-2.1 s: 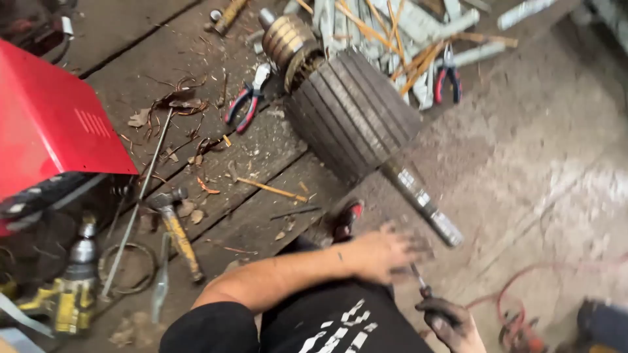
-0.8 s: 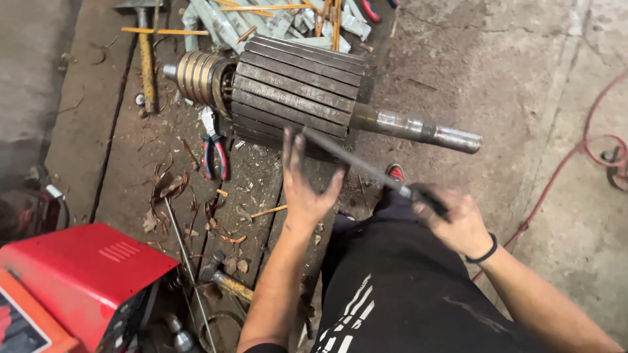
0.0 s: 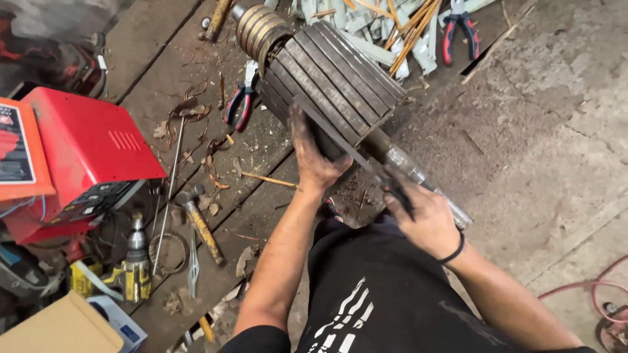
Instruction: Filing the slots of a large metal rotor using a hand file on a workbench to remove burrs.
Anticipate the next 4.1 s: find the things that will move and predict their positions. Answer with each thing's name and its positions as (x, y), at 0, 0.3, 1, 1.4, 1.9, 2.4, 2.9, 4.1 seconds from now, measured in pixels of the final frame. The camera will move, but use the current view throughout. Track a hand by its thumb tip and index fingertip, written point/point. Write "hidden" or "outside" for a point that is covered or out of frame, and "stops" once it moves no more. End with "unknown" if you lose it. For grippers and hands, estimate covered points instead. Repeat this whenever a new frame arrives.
metal hand file with black handle: (353, 154) (346, 145) (345, 144) (356, 159) (364, 159) (349, 144) (321, 111) (353, 147)
left hand: (355, 157)/(303, 115) (356, 155)/(310, 109) (345, 156)/(306, 113) (345, 160)/(313, 114) (343, 160)/(307, 115) (344, 158)/(308, 115) (356, 156)/(316, 111) (355, 156)/(315, 114)
right hand: (387, 200)/(391, 176) (380, 200)/(374, 181) (370, 195)/(365, 167) (375, 209)/(374, 181) (386, 212)/(385, 183) (372, 190)/(370, 160) (348, 163)/(344, 141) (375, 199)/(374, 169)

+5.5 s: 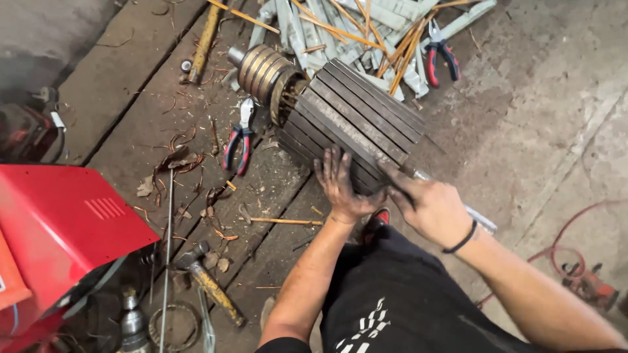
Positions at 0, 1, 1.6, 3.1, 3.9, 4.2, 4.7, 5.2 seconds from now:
metal hand file with black handle: (353, 147) (373, 156) (414, 178) (366, 133) (401, 165) (421, 179) (376, 139) (403, 141)
right hand: (396, 200)/(385, 168) (413, 207)/(402, 176) (443, 212)/(442, 205) (405, 186)/(394, 153) (445, 218)/(433, 188) (458, 233)/(450, 205) (430, 206)/(420, 179) (436, 192)/(435, 176)

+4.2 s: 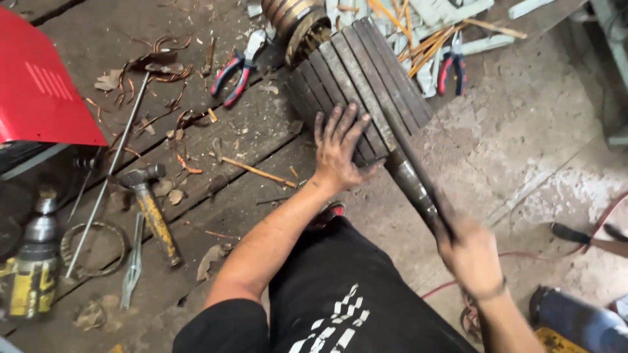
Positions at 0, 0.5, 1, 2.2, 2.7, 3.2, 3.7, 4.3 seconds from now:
metal hand file with black handle: (412, 162) (384, 110) (409, 120) (460, 139) (457, 135) (448, 111) (449, 107) (447, 82)
large slotted metal rotor: (357, 93) (358, 94) (370, 85) (414, 71) (408, 74) (407, 72) (407, 72) (417, 74)
left hand: (381, 167)/(367, 120) (384, 167)/(368, 119) (394, 157)/(381, 104) (418, 63)/(417, 36) (411, 8)/outside outside outside outside
right hand: (430, 221)/(431, 193) (414, 189)/(412, 161) (424, 177)/(426, 162) (463, 194)/(470, 177) (480, 185)/(482, 161) (469, 157)/(471, 127) (470, 155)/(471, 125) (461, 133)/(463, 108)

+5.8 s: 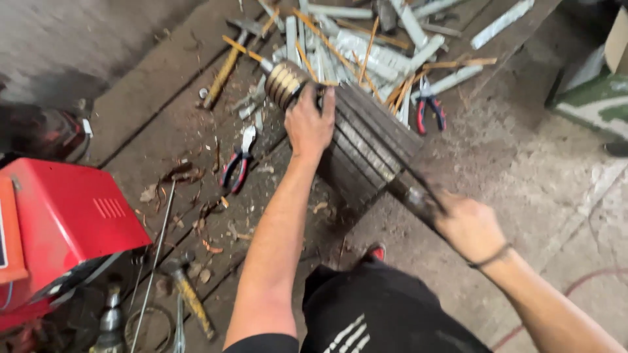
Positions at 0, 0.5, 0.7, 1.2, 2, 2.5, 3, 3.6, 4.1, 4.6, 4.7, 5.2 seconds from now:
metal hand file with black handle: (404, 165) (412, 178) (380, 139) (385, 144) (389, 138) (369, 132) (417, 171) (403, 151) (470, 236) (410, 178) (407, 166) (398, 150)
left hand: (330, 96)/(318, 94) (332, 96)/(314, 88) (332, 95)/(318, 88) (333, 99)/(324, 107) (333, 98)/(326, 105) (330, 100)/(326, 106) (340, 99)/(329, 106) (333, 97)/(325, 102) (337, 96)/(325, 89) (338, 98)/(332, 99) (340, 98)/(333, 99) (353, 113)/(335, 100)
right hand: (429, 212)/(427, 199) (440, 218)/(438, 187) (404, 178)/(402, 150) (413, 192)/(410, 174) (415, 179)/(420, 171) (392, 166)/(394, 157) (439, 202)/(440, 198) (428, 191)/(438, 192) (492, 276)/(488, 251) (440, 220)/(439, 203) (442, 211)/(431, 176) (434, 191)/(422, 160)

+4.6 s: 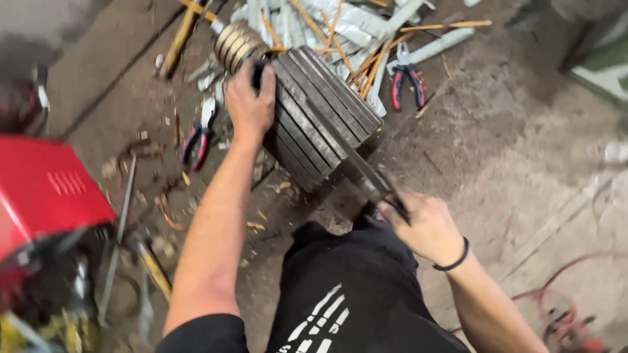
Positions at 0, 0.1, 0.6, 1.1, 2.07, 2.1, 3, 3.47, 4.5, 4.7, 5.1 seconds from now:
metal hand file with black handle: (355, 159) (350, 146) (336, 129) (325, 106) (361, 166) (357, 165) (359, 168) (325, 117) (350, 152) (353, 149) (346, 137)
left hand: (268, 66)/(268, 67) (271, 67)/(269, 66) (283, 85)/(270, 68) (320, 89)/(314, 59) (363, 147)/(346, 103) (359, 140)/(343, 95) (360, 132)/(346, 94) (327, 89)/(310, 60) (353, 113)/(353, 83) (352, 101)/(354, 73) (339, 87)/(339, 58)
right hand: (382, 206)/(385, 187) (384, 197)/(377, 157) (374, 176)/(364, 140) (342, 147)/(333, 114) (379, 196)/(370, 168) (374, 189)/(365, 159) (375, 192)/(368, 161) (346, 154)/(334, 120) (377, 194)/(373, 163) (378, 187)/(372, 157) (371, 178)/(372, 164)

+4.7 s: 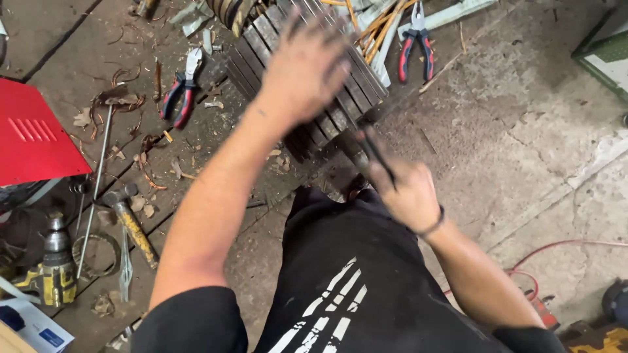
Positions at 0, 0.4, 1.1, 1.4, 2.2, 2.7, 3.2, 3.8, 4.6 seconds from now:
metal hand file with black handle: (351, 122) (345, 108) (349, 120) (389, 181) (368, 178) (336, 133) (342, 126) (368, 167) (339, 131)
left hand: (356, 67)/(361, 34) (343, 48)/(345, 12) (343, 61)/(347, 25) (391, 150)/(396, 105) (389, 145)/(392, 95) (364, 92)/(363, 41) (364, 86)/(364, 26) (389, 125)/(385, 66) (364, 81)/(355, 26)
right hand: (375, 166)/(371, 132) (367, 156)/(370, 140) (371, 163)/(364, 130) (421, 229)/(417, 201) (382, 220)/(385, 193) (362, 181)/(364, 167) (362, 177)/(373, 180) (382, 206)/(382, 179) (359, 171)/(364, 156)

